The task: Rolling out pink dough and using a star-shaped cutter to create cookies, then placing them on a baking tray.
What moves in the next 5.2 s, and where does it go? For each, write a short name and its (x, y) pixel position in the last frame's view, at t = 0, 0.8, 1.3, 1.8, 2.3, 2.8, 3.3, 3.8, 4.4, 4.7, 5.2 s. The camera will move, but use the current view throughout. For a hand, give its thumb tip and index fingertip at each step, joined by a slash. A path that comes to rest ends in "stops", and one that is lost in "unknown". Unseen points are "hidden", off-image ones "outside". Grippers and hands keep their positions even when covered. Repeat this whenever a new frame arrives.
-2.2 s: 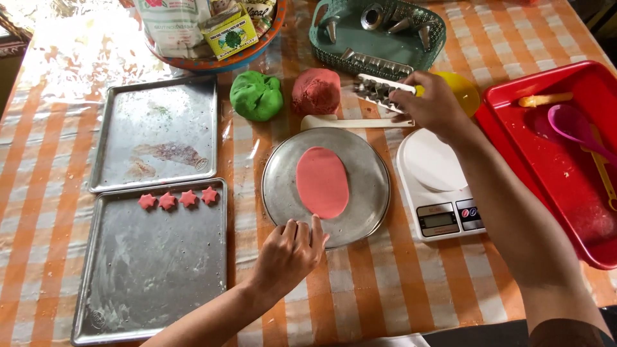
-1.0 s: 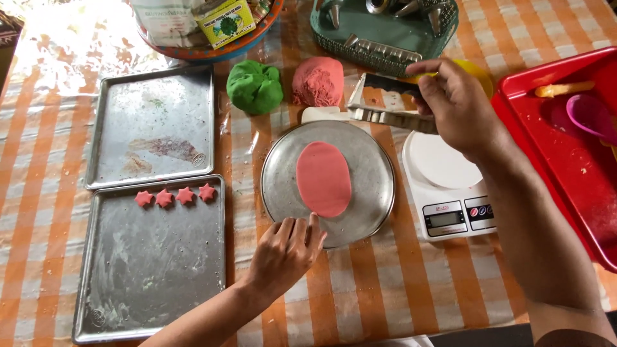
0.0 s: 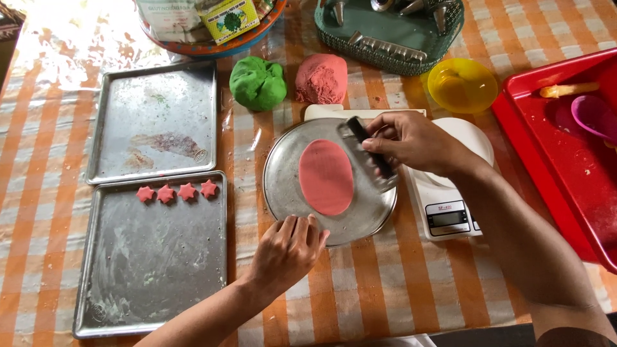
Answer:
metal star cutter with black handle: (368, 154) (328, 174) (326, 174) (327, 174) (328, 184) (329, 193) (331, 195) stops
right hand: (364, 145)/(361, 141) (332, 163)/(324, 158) (329, 163)/(326, 160) (332, 152)/(340, 144) (283, 139)/(275, 100) (260, 166)/(265, 130) (268, 165)/(268, 129) stops

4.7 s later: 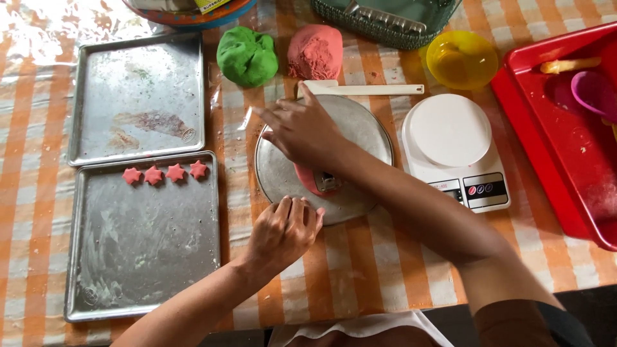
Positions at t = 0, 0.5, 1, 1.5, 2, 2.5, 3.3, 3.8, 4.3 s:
right hand: (261, 138)/(257, 112) (260, 138)/(260, 110) (258, 130)/(257, 105) (268, 132)/(264, 105) (259, 135)/(260, 108) (255, 135)/(261, 106) stops

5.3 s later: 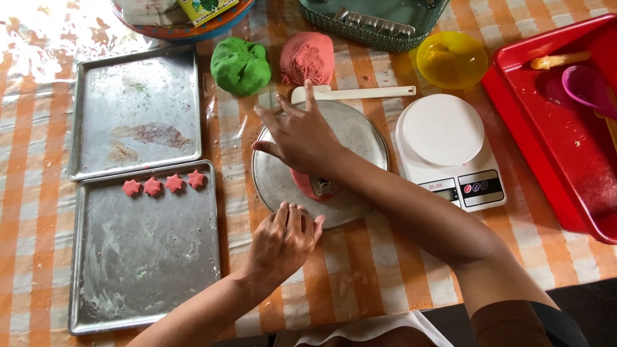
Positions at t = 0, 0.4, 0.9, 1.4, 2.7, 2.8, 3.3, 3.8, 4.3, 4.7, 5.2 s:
metal star cutter with black handle: (322, 182) (317, 158) (319, 157) (318, 157) (320, 158) (320, 157) (318, 157) stops
flattened pink dough sheet: (306, 182) (306, 182) (306, 182) (306, 182) (306, 182) (306, 182) (306, 182) (306, 182) (306, 182) (306, 182) (300, 163)
pink dough scrap strip: hidden hidden hidden hidden (353, 156) (359, 163) (372, 157) (364, 111) (352, 109) (372, 121) (372, 121)
left hand: (318, 221)/(299, 212) (316, 218)/(298, 215) (333, 197)/(325, 160) (337, 199)/(325, 158) (337, 199)/(326, 160) (337, 200)/(326, 159) (336, 201)/(325, 159) (335, 201)/(324, 159) (334, 203)/(323, 160) (298, 178)/(298, 156) (298, 158)/(289, 149)
right hand: (251, 149)/(259, 114) (319, 112)/(325, 105) (326, 148)/(327, 135) (328, 147)/(323, 133) (348, 132)/(334, 127) (344, 143)/(334, 136) (380, 157)/(358, 152) (354, 110)/(349, 82) (361, 116)/(353, 102) (301, 152)/(302, 138) (307, 144)/(306, 139)

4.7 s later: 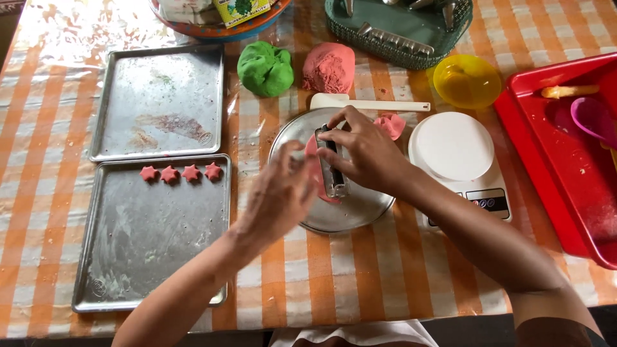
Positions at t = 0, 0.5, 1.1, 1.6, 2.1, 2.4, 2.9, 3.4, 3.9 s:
flattened pink dough sheet: (314, 167) (318, 165) (317, 166) (311, 167) (307, 169) (303, 179) (301, 135) (403, 90) (385, 118)
left hand: (315, 177)/(316, 156) (313, 160)/(305, 150) (315, 158)/(309, 138) (301, 161)/(307, 148) (298, 162)/(300, 155) (297, 195)/(296, 171) (284, 144)/(297, 118) (342, 92)/(344, 87) (338, 117)/(326, 130)
right hand: (320, 153)/(321, 140) (325, 147)/(324, 142) (324, 145)/(325, 142) (326, 150)/(325, 145) (325, 149)/(326, 146) (329, 150)/(326, 146) (334, 133)/(326, 126) (378, 108)/(378, 96) (377, 126)/(385, 111)

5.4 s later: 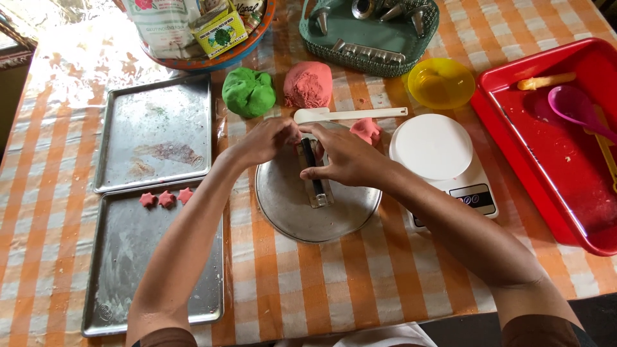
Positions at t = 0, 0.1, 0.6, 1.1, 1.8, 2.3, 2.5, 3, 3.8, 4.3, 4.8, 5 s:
metal star cutter with black handle: (314, 173) (315, 173) (313, 172) (313, 172) (313, 172) (313, 172) (313, 172) (317, 185) (317, 185) (318, 183) stops
pink dough scrap strip: (364, 135) (364, 135) (364, 135) (364, 135) (353, 134) (348, 134) (351, 136) (362, 144) stops
left hand: (293, 134)/(296, 140) (291, 151)/(300, 139) (306, 137)/(303, 118) (312, 152)/(311, 137) (303, 230)/(286, 174) (303, 230)/(284, 176) (302, 230)/(285, 177) (305, 242)/(288, 187) (306, 244)/(290, 193) (306, 244)/(289, 189) stops
right hand: (303, 175)/(299, 127) (303, 176)/(298, 127) (312, 133)/(308, 103) (355, 137)/(356, 131) (312, 146)/(312, 130) (350, 133)/(356, 123) (348, 132)/(350, 121) (307, 181)/(304, 147) (306, 179)/(304, 151) (309, 177)/(307, 148) (308, 175)/(306, 145) (310, 173)/(305, 141)

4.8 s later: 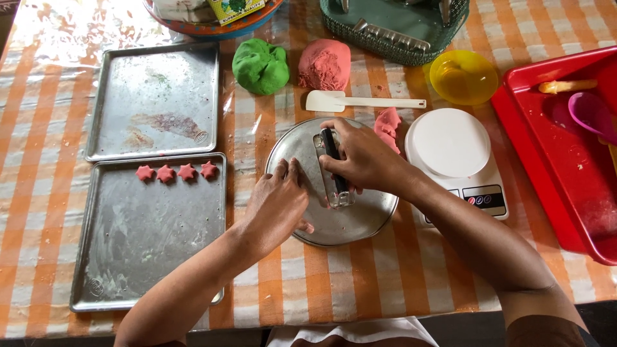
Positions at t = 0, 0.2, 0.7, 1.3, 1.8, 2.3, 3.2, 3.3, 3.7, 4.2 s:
metal star cutter with black handle: (334, 169) (335, 166) (332, 162) (360, 147) (372, 153) (396, 58) (386, 78) stops
right hand: (323, 161)/(322, 129) (326, 159)/(322, 125) (329, 154)/(323, 122) (353, 138)/(350, 102) (364, 154)/(371, 124) (395, 53)/(403, 51) (331, 158)/(322, 148) (330, 160)/(319, 146) (325, 157)/(325, 152) (323, 159)/(319, 150)

